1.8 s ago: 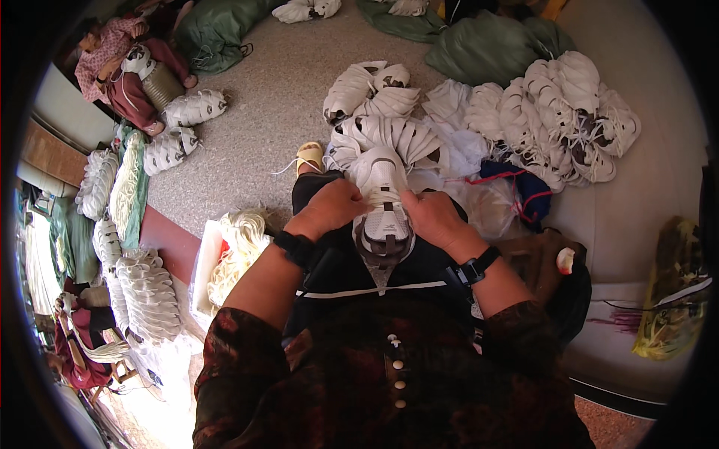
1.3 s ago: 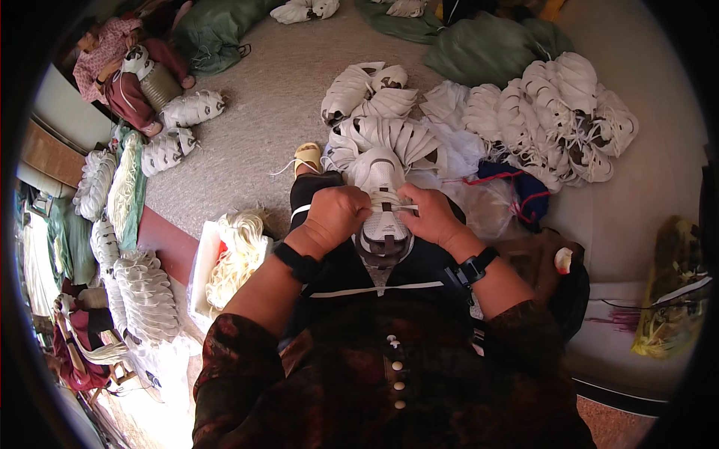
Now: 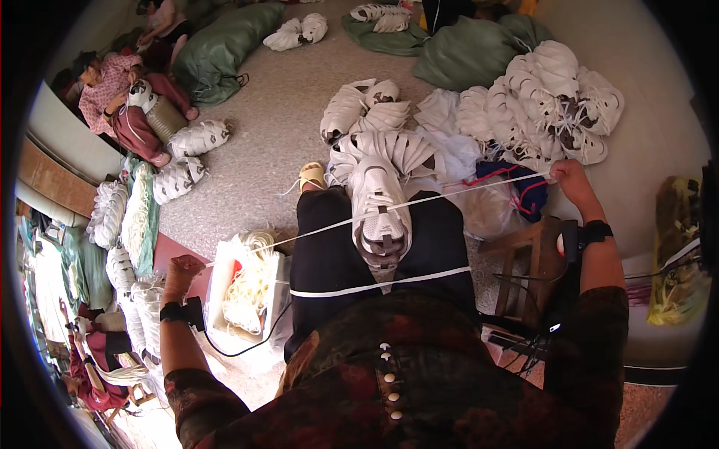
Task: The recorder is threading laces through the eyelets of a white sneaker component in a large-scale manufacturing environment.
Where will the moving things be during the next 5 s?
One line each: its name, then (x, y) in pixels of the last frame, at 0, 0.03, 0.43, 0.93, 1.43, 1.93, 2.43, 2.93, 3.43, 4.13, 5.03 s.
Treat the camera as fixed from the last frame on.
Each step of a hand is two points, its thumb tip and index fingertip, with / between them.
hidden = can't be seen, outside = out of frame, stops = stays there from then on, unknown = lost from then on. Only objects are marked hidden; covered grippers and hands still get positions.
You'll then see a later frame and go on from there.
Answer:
white sneaker upper: (380, 211) (380, 211) (380, 211) (381, 210) (379, 209) (377, 195) (377, 205) (377, 196) (379, 194) (377, 194) (380, 204)
white shoelace: (380, 211) (380, 211) (380, 212) (380, 211) (378, 207) (386, 205) (378, 206) (360, 203) (365, 203) (362, 204) (391, 209)
left hand: (204, 265)/(204, 264) (204, 268)/(204, 267) (253, 248)/(250, 256) (359, 215)/(358, 219) (359, 217)/(356, 223) (394, 219)/(391, 218) (362, 237)/(356, 235) (356, 214)/(354, 209) (361, 211)/(357, 209) (357, 223)/(358, 215) (384, 230)/(379, 225)
right hand: (555, 175)/(554, 176) (559, 175)/(559, 175) (544, 180)/(547, 180) (405, 212)/(409, 215) (400, 209)/(410, 210) (403, 221)/(402, 212) (400, 218)/(400, 214) (374, 223)/(369, 215) (376, 222)/(375, 216) (372, 222)/(375, 217) (425, 190)/(422, 199)

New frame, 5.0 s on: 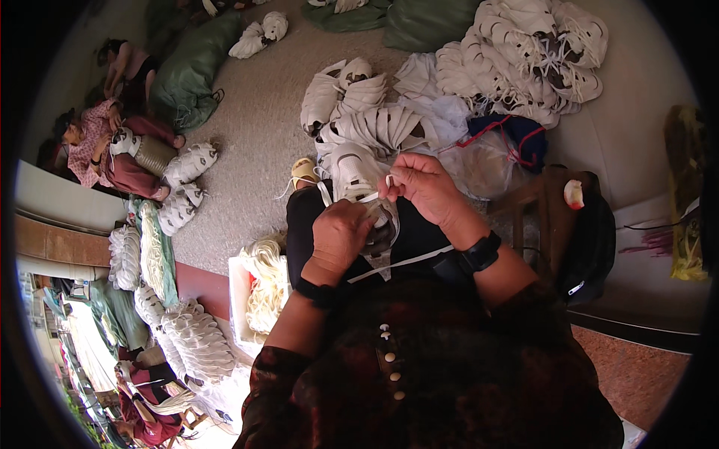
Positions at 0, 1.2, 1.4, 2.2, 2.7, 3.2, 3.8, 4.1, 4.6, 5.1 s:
white shoelace: (366, 196) (364, 198) (361, 202) (366, 194) (369, 190) (357, 200) (351, 201) (351, 199) (361, 192) (363, 191)
left hand: (368, 218)/(361, 213) (271, 255)/(270, 257) (293, 235)/(297, 240) (376, 215)/(379, 218) (383, 213)/(384, 221) (317, 229)/(322, 236) (334, 211)/(333, 209) (338, 209)/(335, 208) (342, 211)/(339, 211) (344, 218)/(344, 211)
right hand: (394, 170)/(394, 179) (478, 167)/(485, 172) (418, 194)/(425, 197) (389, 209)/(395, 205) (392, 210)/(397, 212) (387, 209)/(395, 210) (359, 220)/(354, 216) (357, 224)/(352, 221) (361, 225)/(355, 218) (361, 216)/(356, 214)

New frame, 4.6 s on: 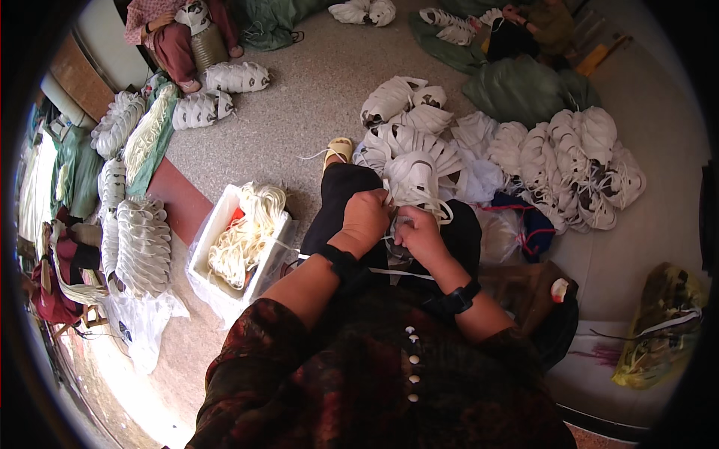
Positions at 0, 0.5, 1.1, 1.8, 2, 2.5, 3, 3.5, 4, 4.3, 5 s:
white sneaker upper: (411, 191) (411, 189) (412, 202) (488, 185) (483, 189) (419, 199) hidden hidden hidden hidden hidden
stack of white sneaker uppers: hidden hidden hidden (407, 198) (414, 199) (376, 165) (410, 201) stops
white shoelace: (413, 200) (416, 200) (415, 206) (509, 190) (504, 193) (420, 201) hidden hidden hidden hidden hidden
partly eaten red apple: (559, 290) (559, 290) (559, 290) (559, 290) (559, 290) (559, 290) (559, 290) (555, 288) (562, 266) (571, 239) hidden
left hand: (388, 206)/(385, 204) (385, 213)/(388, 207) (384, 215)/(386, 197) (406, 249)/(415, 241) (403, 239)/(408, 223) (381, 209)/(370, 195) (397, 263)/(402, 246) stops
right hand: (397, 227)/(393, 218) (401, 219)/(400, 215) (409, 259)/(407, 254) (481, 219)/(494, 205) (475, 224)/(486, 212) (395, 244)/(393, 238) (465, 256)/(475, 249) (547, 298)/(571, 276) (564, 271)/(561, 253) (581, 255)/(558, 219) (596, 424)/outside

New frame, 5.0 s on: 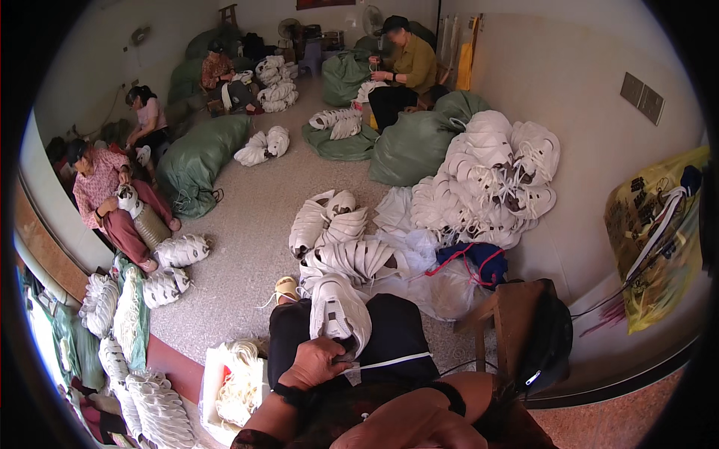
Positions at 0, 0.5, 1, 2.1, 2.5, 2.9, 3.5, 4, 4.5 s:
stack of white sneaker uppers: (339, 314) (341, 316) (345, 315) (348, 316) (344, 318) (341, 314) (326, 316) (326, 316) (327, 324)
white shoelace: (376, 364) (376, 364) (376, 364) (376, 364) (376, 364) (372, 371) (388, 358) (371, 328) hidden
left hand: (348, 367)/(342, 354) (349, 368)/(343, 354) (345, 366)/(340, 353) (344, 364)/(337, 352) (344, 368)/(334, 353) (345, 362)/(339, 351) (356, 370)/(359, 363) (358, 344)/(363, 343) (326, 333)/(318, 317)
right hand: outside outside (577, 418)/outside (510, 319)/(522, 295) (516, 316)/(530, 287) (430, 354)/(426, 352) (405, 352)/(406, 349) (361, 339)/(360, 337) (346, 336)/(350, 334)

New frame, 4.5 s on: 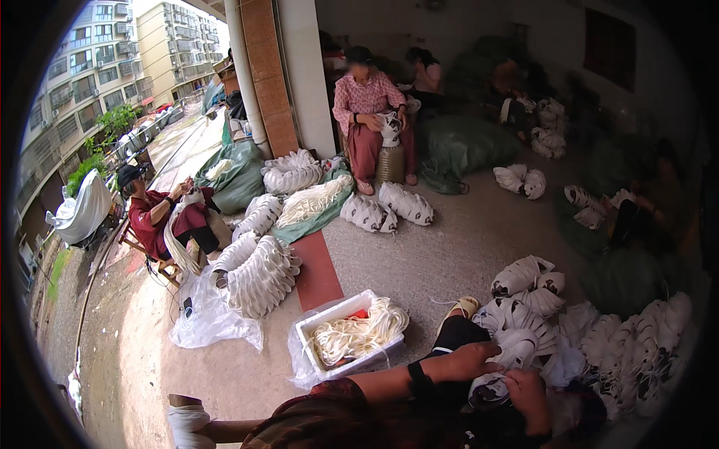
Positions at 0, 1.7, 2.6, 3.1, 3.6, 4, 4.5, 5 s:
white shoelace: hidden (500, 351) (495, 353) (498, 349) (499, 350) (499, 350) (501, 354) (461, 333)
left hand: (497, 367)/(500, 351) (492, 351)/(491, 352) (485, 357)/(486, 353) (496, 347)/(494, 345) (495, 347)/(493, 347) (495, 348)/(495, 347) stops
right hand: (505, 381)/(508, 381) (501, 361)/(510, 359) (500, 355)/(507, 355) (499, 355)/(507, 356) (499, 355)/(506, 356) (500, 356)/(507, 356) (504, 359)/(511, 354) (502, 361)/(511, 355)

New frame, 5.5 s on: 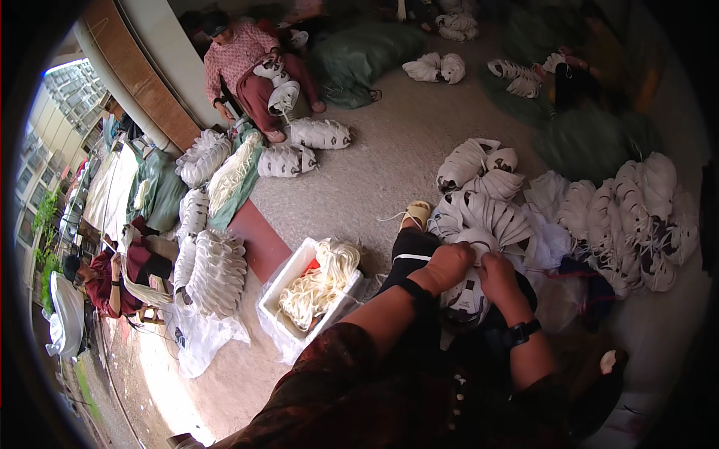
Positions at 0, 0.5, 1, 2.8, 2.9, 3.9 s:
white shoelace: (413, 257) (414, 255) (413, 255) (437, 262) (441, 262) (448, 261)
left hand: (466, 261)/(465, 261) (471, 263)/(472, 259) (472, 264)/(473, 260) (384, 273)/(382, 279) (398, 273)/(394, 280) (447, 280)/(444, 285)
right hand: (480, 270)/(484, 265) (489, 268)/(485, 265) (485, 267)/(489, 266) (492, 277)/(492, 275) (493, 275)/(493, 274) (485, 266)/(489, 267)

